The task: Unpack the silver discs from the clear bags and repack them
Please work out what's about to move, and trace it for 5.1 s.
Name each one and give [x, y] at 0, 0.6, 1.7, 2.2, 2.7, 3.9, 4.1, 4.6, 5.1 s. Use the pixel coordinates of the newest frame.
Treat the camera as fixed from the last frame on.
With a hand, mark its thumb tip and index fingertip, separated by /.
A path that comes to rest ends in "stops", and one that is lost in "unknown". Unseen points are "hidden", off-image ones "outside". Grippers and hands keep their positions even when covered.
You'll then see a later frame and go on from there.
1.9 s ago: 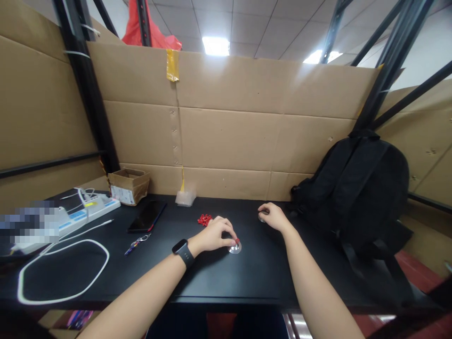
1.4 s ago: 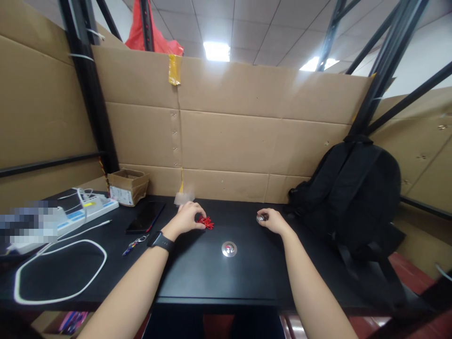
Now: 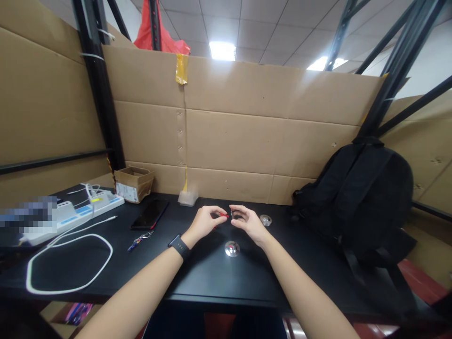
silver disc: [232, 214] [229, 215] [226, 212] [226, 213] [227, 214] [227, 216] [227, 217] [228, 220] [237, 223]
small red peg: [225, 215] [227, 217] [225, 214] [224, 215] [230, 215] [230, 217] [230, 218] [234, 221] [241, 222]
left hand: [226, 218]/[227, 215] [230, 219]/[230, 219] [229, 215]/[230, 213] [228, 216]/[224, 210] [225, 217]/[224, 210] [230, 228]/[232, 210] [231, 228]/[231, 214] [232, 230]/[232, 218] [229, 224]/[230, 214]
right hand: [232, 223]/[231, 207] [230, 227]/[231, 209] [226, 223]/[227, 211] [226, 222]/[228, 210] [226, 222]/[230, 215] [232, 218]/[231, 221] [233, 220]/[232, 220] [240, 221]/[238, 221] [243, 222]/[242, 222]

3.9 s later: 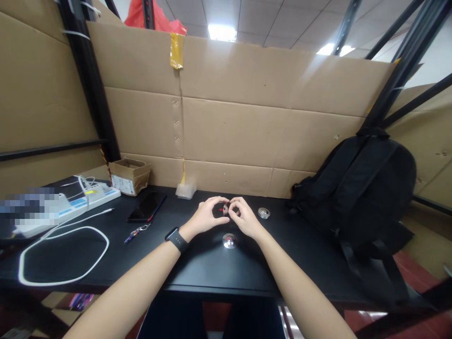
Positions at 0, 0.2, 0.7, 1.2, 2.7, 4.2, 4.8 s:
silver disc with red stem: [229, 240] [229, 240] [229, 240] [229, 240] [229, 240] [228, 242] [228, 218]
silver disc: [225, 209] [225, 210] [226, 213] [235, 216] [241, 218] [246, 225] [238, 217]
small red peg: [227, 210] [228, 211] [232, 213] [239, 215] [245, 216] [247, 220] [242, 215]
small clear plastic bag: hidden hidden hidden hidden [164, 180] [226, 205] [226, 205]
left hand: [228, 220]/[230, 203] [229, 221]/[229, 207] [230, 223]/[230, 211] [227, 217]/[228, 207] [172, 180]/[168, 176] [232, 238]/[230, 241] [225, 216]/[225, 220]
right hand: [230, 211]/[229, 213] [231, 212]/[230, 213] [238, 214]/[236, 214] [241, 214]/[240, 215] [247, 215]/[246, 210] [245, 225]/[247, 224] [240, 216]/[242, 217]

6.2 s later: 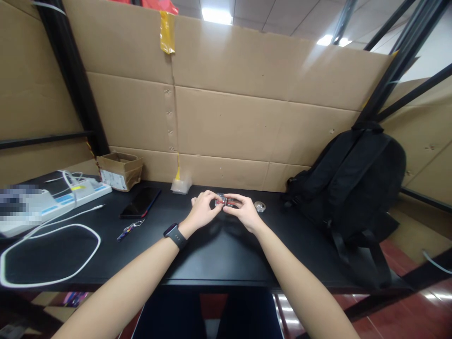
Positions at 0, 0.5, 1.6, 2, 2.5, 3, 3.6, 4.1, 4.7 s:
silver disc with red stem: [225, 201] [245, 194] [249, 195] [244, 211] [242, 216] [238, 215] [236, 214] hidden hidden
silver disc: [227, 201] [247, 194] [251, 195] [245, 211] [243, 216] [239, 215] [237, 214] hidden hidden
small clear plastic bag: [220, 199] [230, 203] [243, 215] [235, 210] [232, 207] [231, 207] [230, 208] [231, 206] [235, 212]
left hand: [220, 203]/[220, 201] [223, 206]/[222, 189] [234, 228]/[239, 227] [234, 229]/[242, 224] [235, 230]/[243, 222] [235, 230]/[242, 223] [234, 231]/[242, 223] [233, 232]/[238, 226] [228, 214]/[228, 214]
right hand: [225, 210]/[224, 196] [244, 199]/[246, 189] [248, 201]/[249, 192] [246, 217]/[243, 209] [244, 221]/[243, 216] [244, 219]/[238, 214] [239, 216]/[240, 212] [237, 211]/[238, 203] [242, 215]/[239, 213]

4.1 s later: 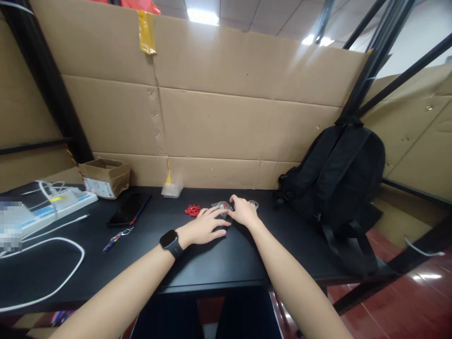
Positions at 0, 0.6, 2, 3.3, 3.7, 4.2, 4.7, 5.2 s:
silver disc with red stem: hidden hidden [222, 212] [220, 217] [219, 213] [217, 208] [217, 201] [218, 194]
silver disc: hidden hidden [223, 212] [220, 217] [219, 213] [218, 208] [217, 201] [218, 194]
small clear plastic bag: [222, 207] [226, 212] [221, 213] [218, 218] [216, 213] [214, 207] [212, 201] [215, 192]
left hand: [225, 233]/[231, 226] [220, 215]/[220, 215] [214, 213]/[219, 213] [209, 229]/[215, 222] [213, 214]/[214, 217] [209, 208]/[213, 205] [204, 207]/[207, 198] [170, 191]/[168, 187]
right hand: [230, 211]/[230, 204] [234, 215]/[231, 213] [228, 208]/[226, 207] [228, 226]/[218, 212] [224, 213]/[219, 213] [220, 205]/[219, 203] [221, 206]/[220, 196] [222, 196]/[224, 191]

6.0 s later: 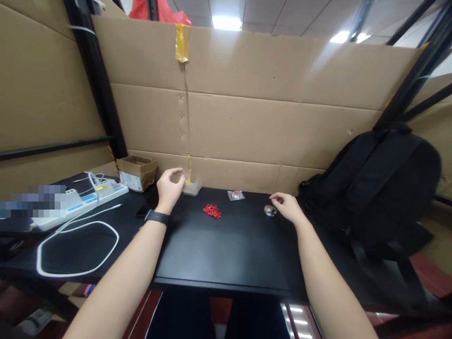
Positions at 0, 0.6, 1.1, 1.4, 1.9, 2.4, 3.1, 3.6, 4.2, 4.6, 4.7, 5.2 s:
small clear plastic bag: [181, 176] [250, 214] [246, 214] stops
silver disc: [270, 209] [270, 210] [268, 204] [266, 200] [240, 198] [232, 202] [232, 205] [231, 203] [233, 204] [233, 204] [232, 204] [236, 208]
small red peg: hidden hidden [218, 215] [219, 216] [232, 201] [230, 204] [230, 206] [230, 204] [234, 205] [235, 204] [235, 205] hidden
left hand: [184, 178]/[184, 172] [225, 216]/[238, 210] [218, 219]/[219, 216] [218, 216]/[217, 217] [231, 203]/[233, 199] [235, 205]/[236, 205] [235, 206]/[235, 209] [230, 206]/[231, 206] [232, 202]/[232, 204] [233, 202]/[233, 204] [229, 198]/[231, 199] [236, 215]/[239, 213]
right hand: [274, 201]/[270, 201] [271, 216]/[267, 207] [269, 209]/[267, 201] [266, 206]/[265, 196] [245, 208]/[245, 194] [234, 212]/[234, 198] [233, 214]/[233, 200] [232, 213]/[234, 198] [236, 205]/[233, 200] [237, 205]/[235, 206] [237, 205]/[236, 207] [238, 208]/[237, 209]

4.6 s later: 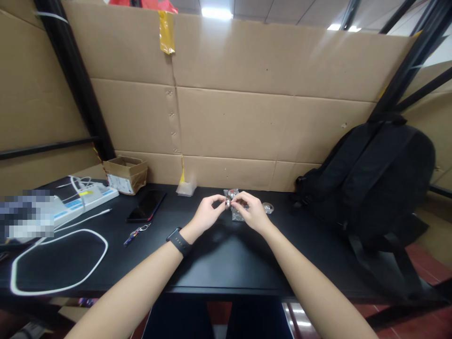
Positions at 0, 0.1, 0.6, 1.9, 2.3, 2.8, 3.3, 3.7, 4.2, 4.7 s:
silver disc: [229, 202] [228, 203] [232, 206] [231, 232] [230, 240] stops
small red peg: [231, 202] [230, 203] hidden [234, 229] [230, 238] stops
silver disc: [268, 207] [268, 207] [268, 207] [267, 206] [267, 205] [267, 204] [242, 194] [231, 199] [228, 201] [227, 201]
left hand: [229, 200]/[229, 202] [225, 196]/[227, 197] [232, 213]/[235, 211] [233, 228]/[235, 230] [210, 213]/[220, 205] [216, 214]/[216, 217] [225, 200]/[225, 198] stops
right hand: [233, 203]/[231, 204] [233, 204]/[232, 205] [234, 206]/[233, 207] [264, 208]/[262, 199] [266, 211]/[264, 202] [267, 209]/[267, 198] [243, 202]/[244, 187] [231, 210]/[232, 192] [228, 211]/[230, 194] [228, 209]/[230, 199]

